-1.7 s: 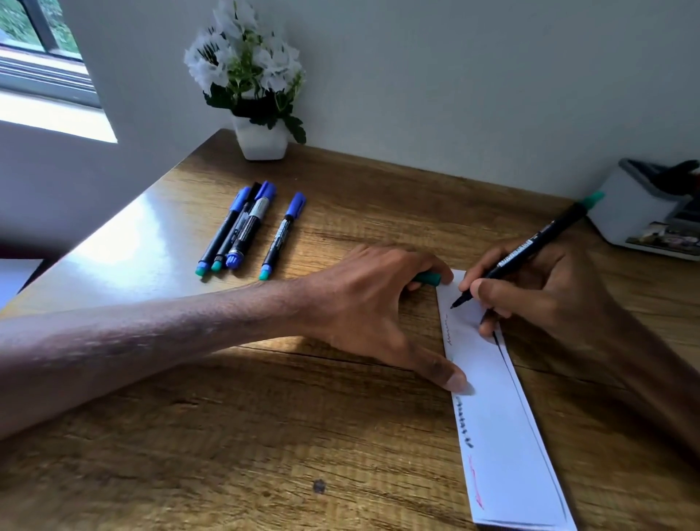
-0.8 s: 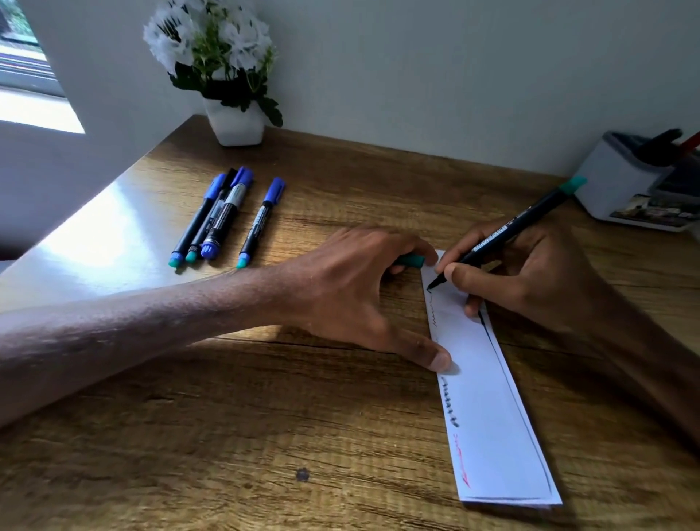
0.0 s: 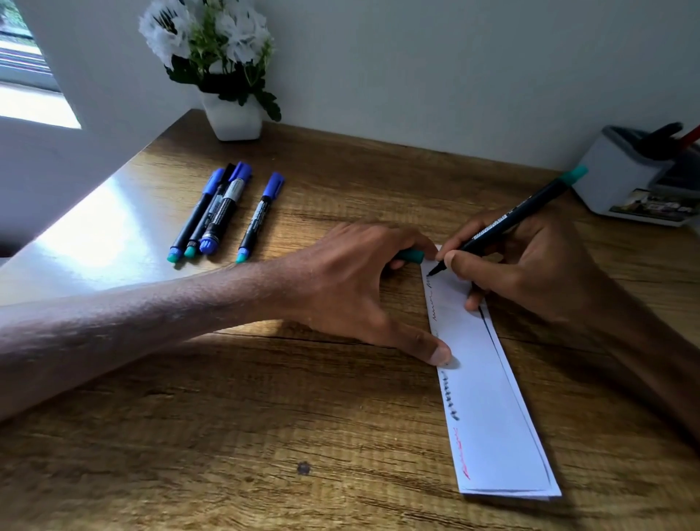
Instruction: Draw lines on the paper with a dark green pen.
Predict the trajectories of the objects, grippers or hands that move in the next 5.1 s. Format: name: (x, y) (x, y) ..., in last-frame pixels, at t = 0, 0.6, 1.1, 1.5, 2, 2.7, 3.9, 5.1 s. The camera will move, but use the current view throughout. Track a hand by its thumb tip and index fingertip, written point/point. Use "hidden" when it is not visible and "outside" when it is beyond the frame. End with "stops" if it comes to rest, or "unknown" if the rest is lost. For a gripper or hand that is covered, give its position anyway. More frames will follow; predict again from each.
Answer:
black pen with green end: (507, 221) (505, 217) (534, 199) (570, 184) (572, 190) (540, 203) outside outside
green pen cap: (410, 255) (410, 256) (407, 237) (421, 226) (423, 216) (456, 217) outside outside
left hand: (453, 353)/(446, 247) (452, 355)/(446, 252) (446, 335)/(442, 232) (401, 218)/(442, 223) (405, 220)/(440, 216) (429, 228)/(466, 228) (540, 206)/(501, 222) (516, 232)/(485, 243)
right hand: (446, 258)/(443, 253) (445, 251)/(442, 249) (466, 222)/(460, 222) (504, 200)/(487, 198) (498, 209)/(487, 207) (473, 231)/(461, 214) outside outside

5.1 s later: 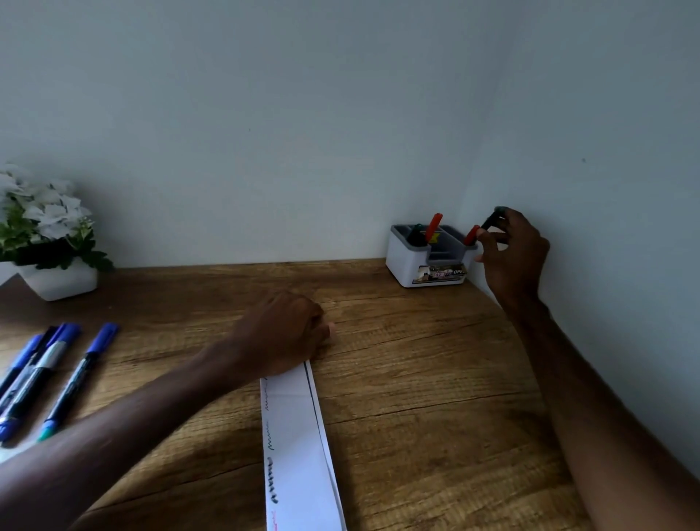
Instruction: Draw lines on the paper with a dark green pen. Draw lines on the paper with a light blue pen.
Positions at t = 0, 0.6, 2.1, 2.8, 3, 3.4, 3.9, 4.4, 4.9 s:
black pen with green end: (488, 223) (482, 237) (463, 243) stops
green pen cap: (497, 214) (489, 232) (469, 241) stops
slim black and blue pen: (79, 379) (79, 379) (92, 351) (177, 312) (180, 335) (208, 342) (269, 315) (307, 329) (277, 357)
slim blue pen cap: (103, 338) (103, 338) (103, 336) (187, 305) (195, 316) (230, 320) (296, 284) (297, 282) (242, 356)
thick blue marker with white label: (36, 381) (36, 381) (60, 358) (144, 332) (166, 325) (157, 341) stops
wide blue marker cap: (63, 334) (63, 334) hidden hidden (182, 311) stops
slim black pen with black cap: (19, 381) (19, 381) (24, 382) (137, 344) (143, 338) stops
slim black and blue pen: (11, 376) (11, 376) (0, 400) (126, 344) (125, 343) (112, 344) stops
left hand: (333, 321)/(316, 335) (334, 324)/(316, 336) (162, 357)/(133, 331) (232, 359)/(213, 331) (210, 362)/(199, 345) (195, 357)/(214, 331) (238, 360)/(241, 336) (233, 367)/(244, 341) (240, 371)/(249, 315)
right hand: (480, 231)/(493, 213) (492, 239)/(496, 222) (271, 376)/(259, 375) (281, 367)/(264, 369) (283, 365)/(265, 368) (285, 358)/(268, 360) (275, 302)/(262, 315) (300, 301)/(275, 306) (241, 364)/(233, 370)

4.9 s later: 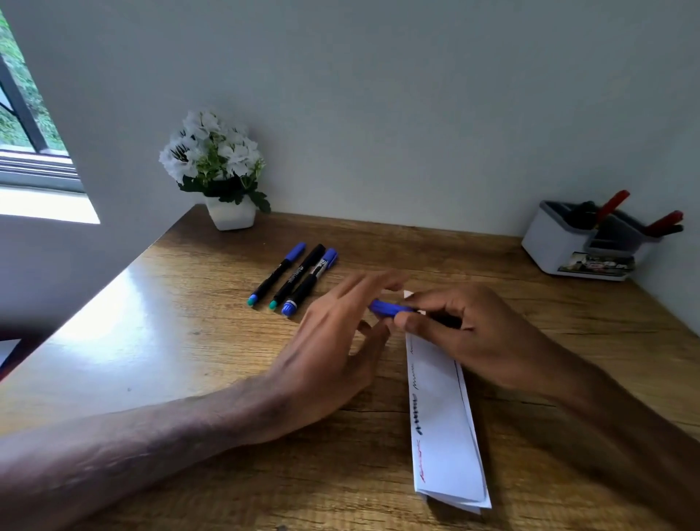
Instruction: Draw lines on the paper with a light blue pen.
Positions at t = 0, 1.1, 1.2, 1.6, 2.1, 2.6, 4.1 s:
slim black and blue pen: (432, 317) (482, 295) (479, 296) (507, 309) (500, 364) (497, 376) (489, 368)
slim blue pen cap: (388, 309) (387, 327) (389, 335) (383, 321) (388, 327) stops
folded white paper strip: (441, 396) (439, 392) (436, 392) (427, 373) (421, 360) stops
left hand: (389, 323)/(406, 270) (419, 367)/(412, 323) (420, 374)/(416, 323) (414, 373)/(404, 299) (412, 375)/(410, 314) (411, 399)/(412, 315) (402, 396)/(410, 319)
right hand: (395, 316)/(382, 320) (433, 286)/(417, 285) (434, 293)/(417, 288) (444, 330)/(430, 319) (431, 397)/(431, 395) (425, 417)/(427, 420) (417, 408)/(416, 407)

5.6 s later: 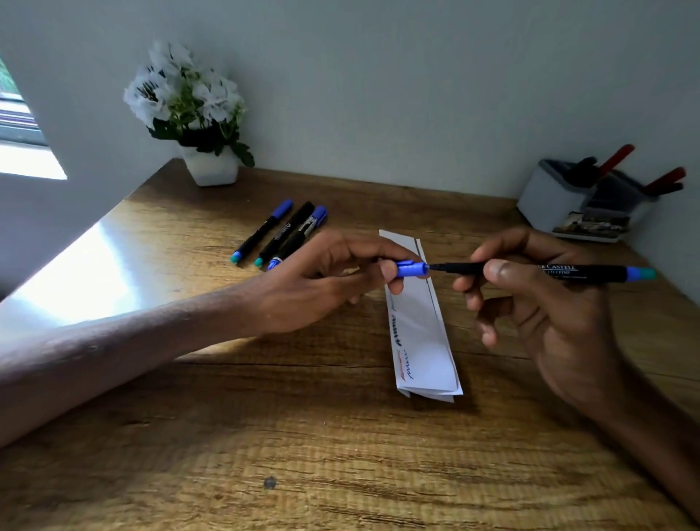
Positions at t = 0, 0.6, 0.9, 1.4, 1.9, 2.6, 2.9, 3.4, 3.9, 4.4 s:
slim black and blue pen: (542, 272) (502, 274) (500, 274) (480, 258) (536, 221) (580, 139) (589, 134) (572, 164) (567, 160) (567, 160)
slim blue pen cap: (410, 268) (421, 279) (428, 281) (426, 248) (520, 189) (609, 99) (632, 90) (584, 148) (576, 148) (576, 148)
left hand: (388, 265)/(414, 265) (401, 279)/(424, 275) (410, 283)/(424, 292) (426, 254)/(427, 249) (415, 240)/(412, 219) (403, 247)/(409, 230) (402, 250)/(410, 233) (404, 251)/(412, 236) (405, 255)/(416, 238) (322, 238)/(309, 221)
right hand: (497, 266)/(475, 262) (446, 283)/(443, 274) (450, 284)/(449, 274) (478, 260)/(481, 230) (528, 226)/(518, 211) (588, 128)/(601, 116) (606, 119)/(621, 105) (582, 155)/(594, 142) (520, 184)/(515, 172) (403, 280)/(394, 265)

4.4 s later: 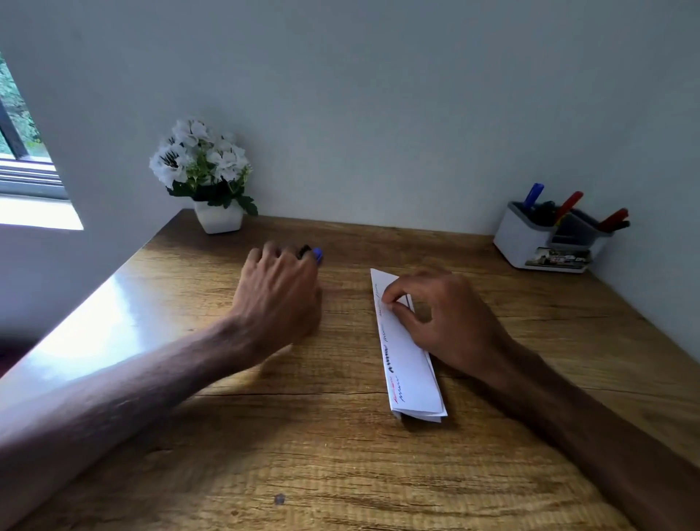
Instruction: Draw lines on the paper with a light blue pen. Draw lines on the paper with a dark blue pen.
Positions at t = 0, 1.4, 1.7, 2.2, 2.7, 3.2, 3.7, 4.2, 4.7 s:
thick blue marker with white label: (313, 263) (431, 305) (428, 301) (461, 302) (473, 281) (440, 322) (442, 326) (437, 334) (435, 328)
wide blue marker cap: (317, 255) (397, 265) (396, 287) (364, 282) (370, 310) (361, 313) stops
left hand: (318, 278)/(307, 263) (379, 293)/(379, 250) (386, 301)/(400, 263) (368, 294)/(372, 283) (392, 335)/(390, 297) (390, 334)/(388, 309) stops
right hand: (391, 313)/(383, 300) (408, 268)/(390, 288) (387, 290)/(378, 279) (449, 275)/(435, 276) (428, 285)/(413, 285) (411, 356)/(399, 345) (409, 369)/(410, 363) (401, 377)/(403, 369) (395, 373)/(401, 365)

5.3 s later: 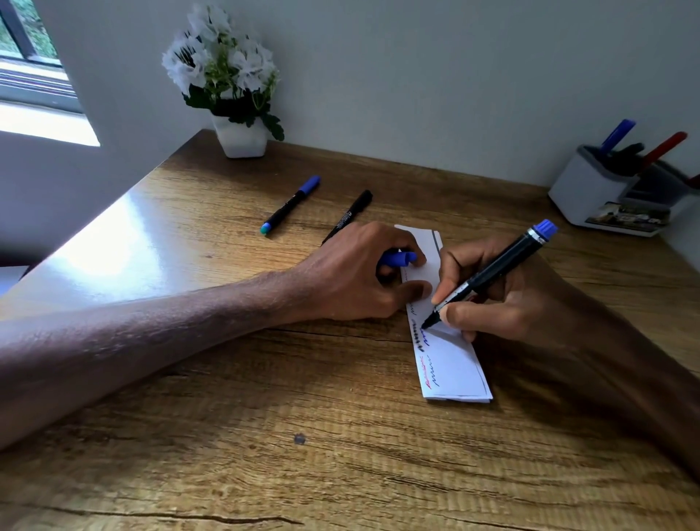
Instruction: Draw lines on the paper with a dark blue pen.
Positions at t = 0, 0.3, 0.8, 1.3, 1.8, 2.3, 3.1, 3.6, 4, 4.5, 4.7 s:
thick blue marker with white label: (489, 274) (486, 268) (519, 238) (538, 227) (512, 237) (492, 238) (487, 216) (510, 212) outside outside outside
wide blue marker cap: (398, 258) (398, 258) (397, 248) (403, 234) (425, 247) (414, 248) (414, 228) (473, 188) outside outside outside
left hand: (430, 283)/(427, 253) (430, 284)/(427, 253) (433, 268)/(425, 244) (402, 238)/(426, 246) (427, 246)/(443, 224) (422, 256)/(438, 256) (426, 239)/(432, 240) (445, 211)/(451, 203) (533, 251)/(532, 243) (542, 262)/(538, 250) (537, 260)/(530, 253)
right hand: (437, 311)/(444, 307) (433, 305)/(441, 301) (458, 259)/(458, 257) (495, 232)/(471, 225) (475, 247)/(464, 233) (465, 250)/(456, 238) (512, 223)/(505, 198) (494, 211)/(490, 193) outside outside outside

